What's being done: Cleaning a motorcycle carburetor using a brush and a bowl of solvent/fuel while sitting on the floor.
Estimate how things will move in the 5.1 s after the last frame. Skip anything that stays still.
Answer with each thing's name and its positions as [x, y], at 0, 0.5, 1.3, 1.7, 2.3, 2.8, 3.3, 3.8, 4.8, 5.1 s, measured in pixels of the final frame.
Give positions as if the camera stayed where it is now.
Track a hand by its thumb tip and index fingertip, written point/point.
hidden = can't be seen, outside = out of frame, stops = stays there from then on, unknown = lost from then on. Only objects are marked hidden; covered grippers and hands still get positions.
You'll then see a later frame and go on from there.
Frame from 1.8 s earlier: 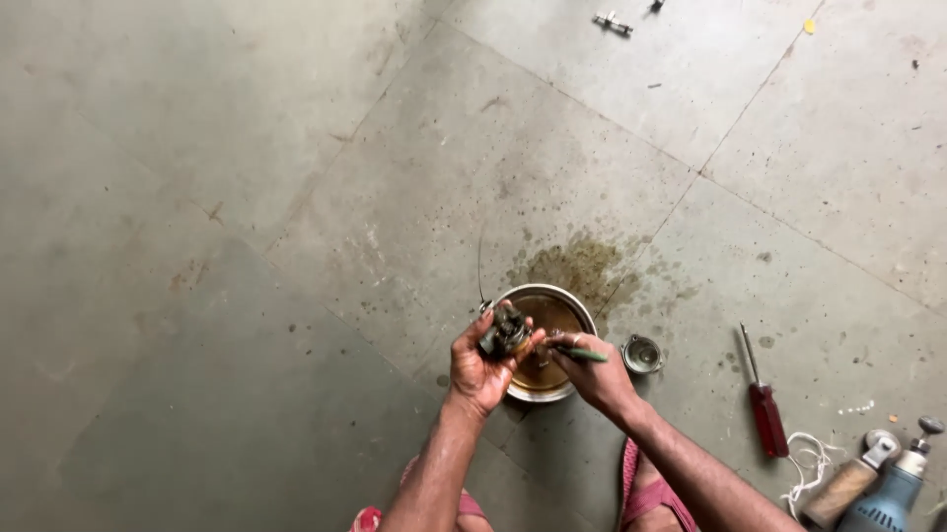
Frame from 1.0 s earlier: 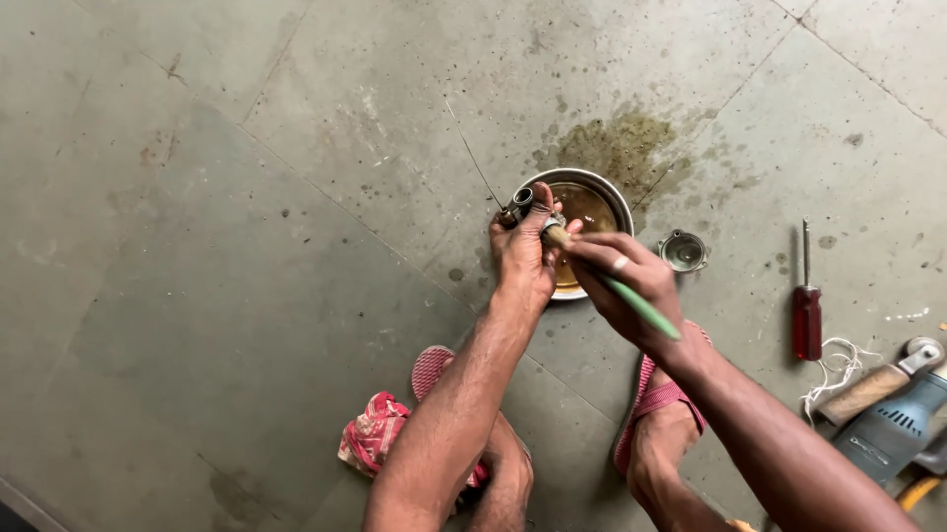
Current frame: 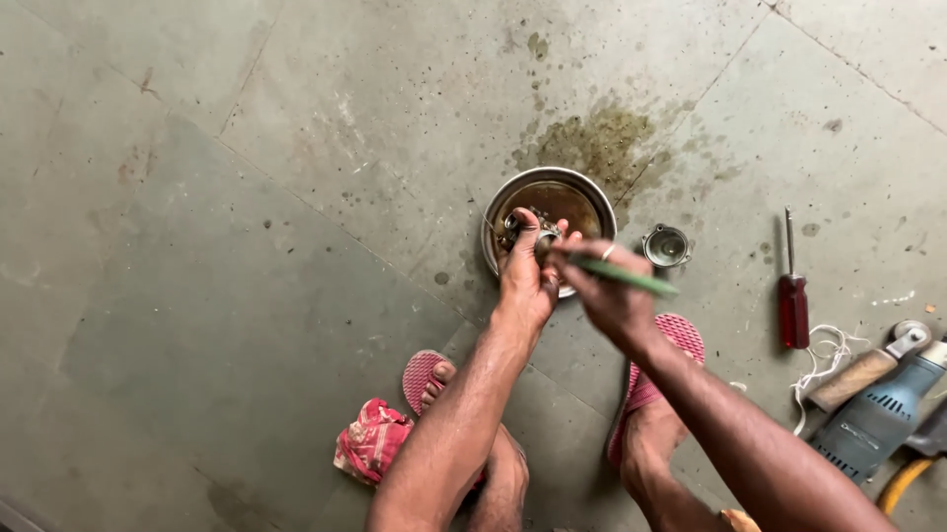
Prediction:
metal carburetor body: [528, 231] [535, 230] [524, 221] [527, 219] [523, 220] [522, 219] [521, 219] [519, 224] [519, 226] [533, 204]
green-handled paintbrush: [599, 266] [624, 251] [603, 266] [625, 253] [602, 268] [619, 256] [627, 266] [604, 260] [594, 264] [617, 244]
left hand: [533, 222]/[534, 222] [540, 216]/[537, 211] [536, 207]/[531, 205] [539, 201]/[528, 201] [538, 204]/[528, 202] [536, 207]/[519, 206] [530, 204]/[527, 204] [505, 203]/[515, 202] [532, 206]/[522, 206] [543, 184]/[526, 191]
right hand: [561, 256]/[561, 246] [572, 242]/[575, 230] [572, 241]/[578, 244] [580, 234]/[585, 222] [558, 261]/[559, 253] [568, 247]/[569, 241] [593, 249]/[596, 241] [581, 254]/[581, 239] [564, 256]/[565, 235] [593, 233]/[594, 223]

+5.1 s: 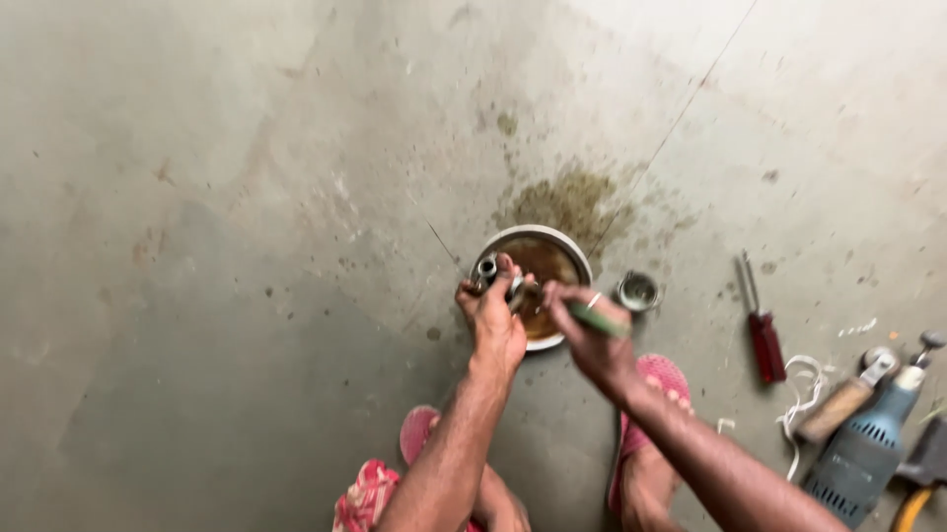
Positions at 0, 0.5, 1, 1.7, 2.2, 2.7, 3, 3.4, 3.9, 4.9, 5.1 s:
metal carburetor body: [499, 278] [502, 259] [510, 247] [509, 230] [508, 237] [494, 256] [498, 249] [490, 260] [492, 249] [486, 255] [482, 257]
green-handled paintbrush: [574, 309] [573, 309] [580, 271] [568, 260] [573, 263] [567, 280] [568, 270] [561, 278] [569, 289] [586, 293] [575, 291]
left hand: [505, 260]/[492, 266] [510, 246]/[488, 254] [521, 242]/[485, 248] [523, 225]/[485, 222] [518, 230]/[480, 227] [507, 240]/[489, 243] [509, 246]/[500, 243] [501, 251]/[495, 248] [497, 247]/[501, 237] [494, 266]/[486, 243] [467, 252]/[475, 247]
right hand: [552, 300]/[551, 291] [547, 299]/[549, 286] [544, 270]/[540, 256] [585, 263]/[588, 263] [581, 277]/[584, 276] [582, 284]/[574, 304] [583, 283]/[585, 269] [583, 279]/[578, 301] [595, 298]/[592, 303] [614, 308]/[610, 297] [600, 302]/[599, 288]

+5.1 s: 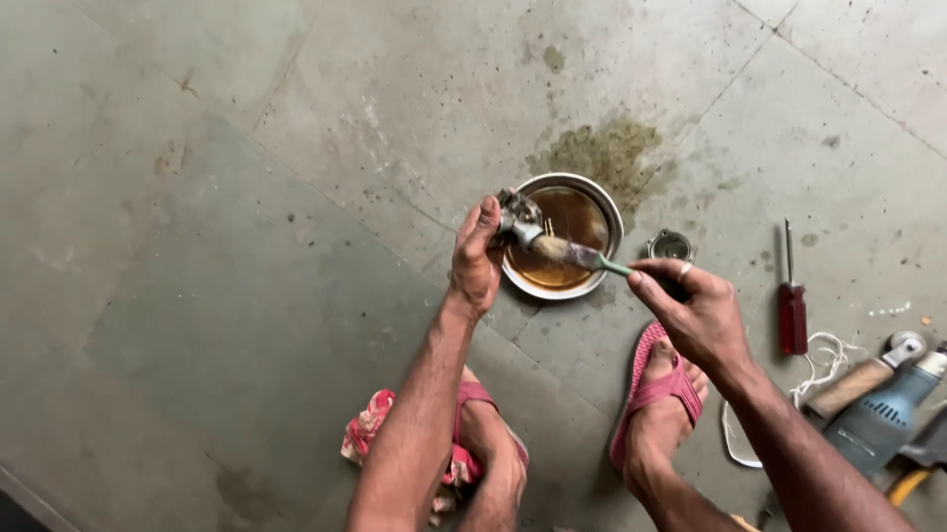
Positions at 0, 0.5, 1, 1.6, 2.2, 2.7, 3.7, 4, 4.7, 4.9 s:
metal carburetor body: [513, 220] [515, 235] [515, 245] [518, 256] [518, 263] stops
green-handled paintbrush: [610, 266] [577, 252] [559, 269] [598, 240] [573, 248] [569, 259] [555, 273] [570, 250] stops
left hand: [498, 214]/[507, 209] [498, 221]/[506, 218] [495, 227]/[507, 229] [505, 223]/[520, 230] [508, 233]/[516, 237] [503, 230]/[510, 238] [504, 229]/[507, 244] [501, 233]/[506, 245] stops
right hand: [636, 280]/[636, 265] [588, 272]/[579, 251] [544, 267]/[539, 245] [570, 241]/[565, 234] [557, 260]/[552, 251] [569, 269]/[552, 258] [557, 278]/[542, 266] [561, 257]/[552, 250] [569, 244]/[556, 237] [561, 257]/[547, 251]

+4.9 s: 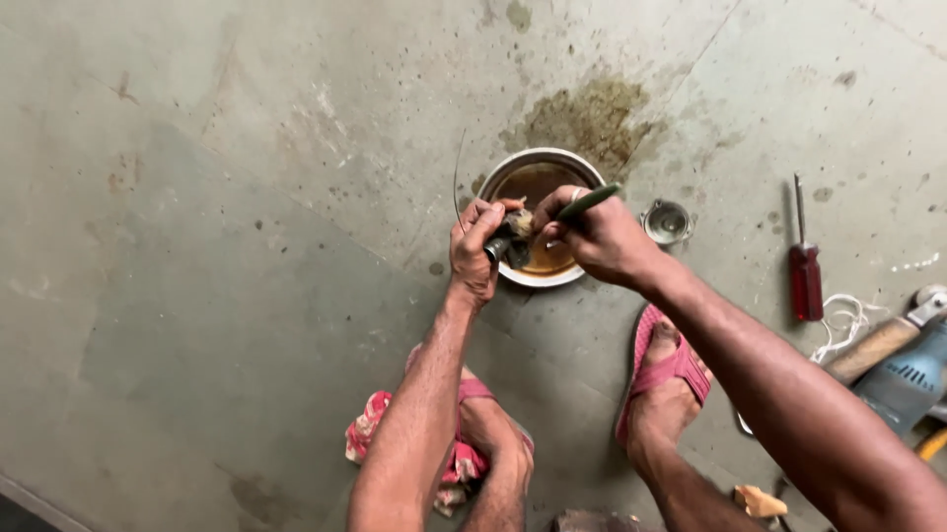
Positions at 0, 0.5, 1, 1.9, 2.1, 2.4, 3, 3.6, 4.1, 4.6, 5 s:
metal carburetor body: [509, 239] [516, 241] [517, 244] [518, 227] [513, 221] [510, 213] [502, 202] [514, 218] [508, 208] stops
green-handled paintbrush: [567, 211] [602, 165] [581, 155] [583, 213] [578, 216] [583, 206] [582, 204] [553, 165] [609, 156] [568, 220] [563, 236]
left hand: [493, 208]/[498, 214] [491, 204]/[507, 189] [491, 208]/[482, 170] [485, 193]/[518, 186] [476, 190]/[512, 185] [470, 181]/[508, 182] [470, 180]/[506, 179] [474, 180]/[509, 182] [464, 181]/[503, 184] [470, 180]/[507, 184] [461, 181]/[501, 180]
right hand: [561, 227]/[544, 223] [573, 179]/[571, 179] [559, 176]/[558, 176] [588, 224]/[572, 214] [570, 220]/[565, 211] [571, 212]/[567, 202] [562, 206]/[553, 199] [551, 190]/[528, 181] [579, 166]/[570, 159] [558, 231]/[549, 226] [560, 246]/[540, 245]

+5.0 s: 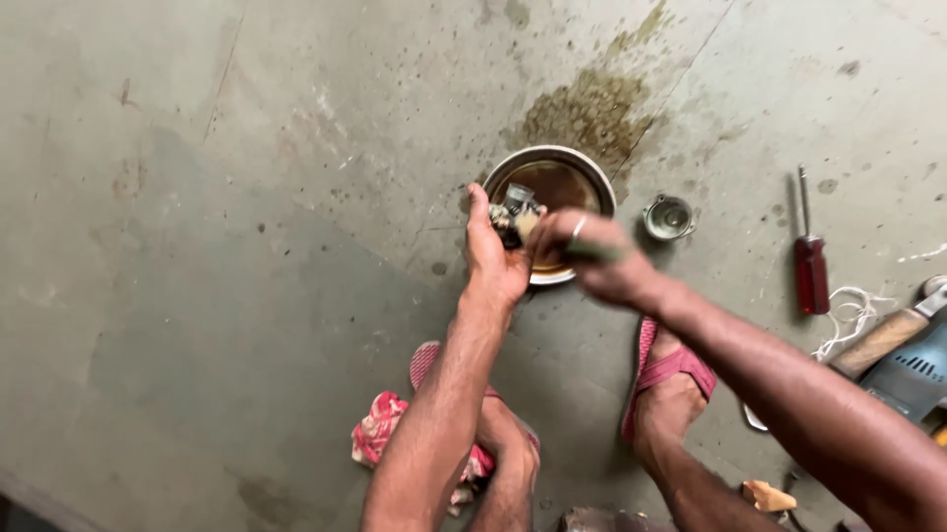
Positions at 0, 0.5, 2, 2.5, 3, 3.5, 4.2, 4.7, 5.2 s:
green-handled paintbrush: [570, 242] [572, 255] [585, 202] [612, 170] [567, 197] [561, 216] [654, 178] [589, 218] [654, 156]
left hand: [467, 186]/[507, 185] [461, 188]/[503, 181] [469, 199]/[512, 194] [488, 204]/[509, 195] [494, 199]/[508, 199] [503, 209]/[505, 211] [506, 217]/[512, 181] [499, 202]/[510, 182] [503, 199]/[521, 186]
right hand: [566, 253]/[546, 252] [570, 249]/[549, 251] [566, 218]/[557, 213] [565, 184]/[570, 170] [532, 211]/[542, 193] [531, 225]/[538, 207] [594, 183]/[614, 162] [575, 222]/[578, 207] [604, 173]/[603, 159]

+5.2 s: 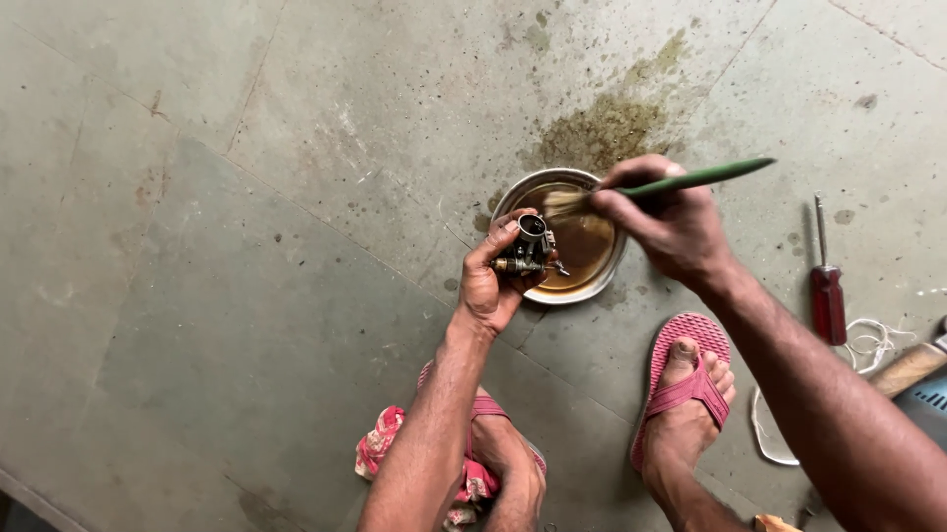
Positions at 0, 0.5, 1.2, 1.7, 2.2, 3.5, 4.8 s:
green-handled paintbrush: [656, 186] [596, 220] [607, 246] [642, 236] [608, 237] [627, 236] [629, 248]
left hand: [507, 224]/[525, 212] [541, 243]/[537, 230] [510, 240]/[498, 204] [503, 229]/[508, 194] [493, 223]/[494, 192] [487, 223]/[513, 214] [489, 218]/[523, 223]
right hand: [606, 201]/[605, 187] [564, 249]/[564, 238] [592, 245]/[589, 228] [586, 229]/[590, 210] [559, 232]/[564, 214] [582, 229]/[588, 215] [592, 239]/[594, 226]

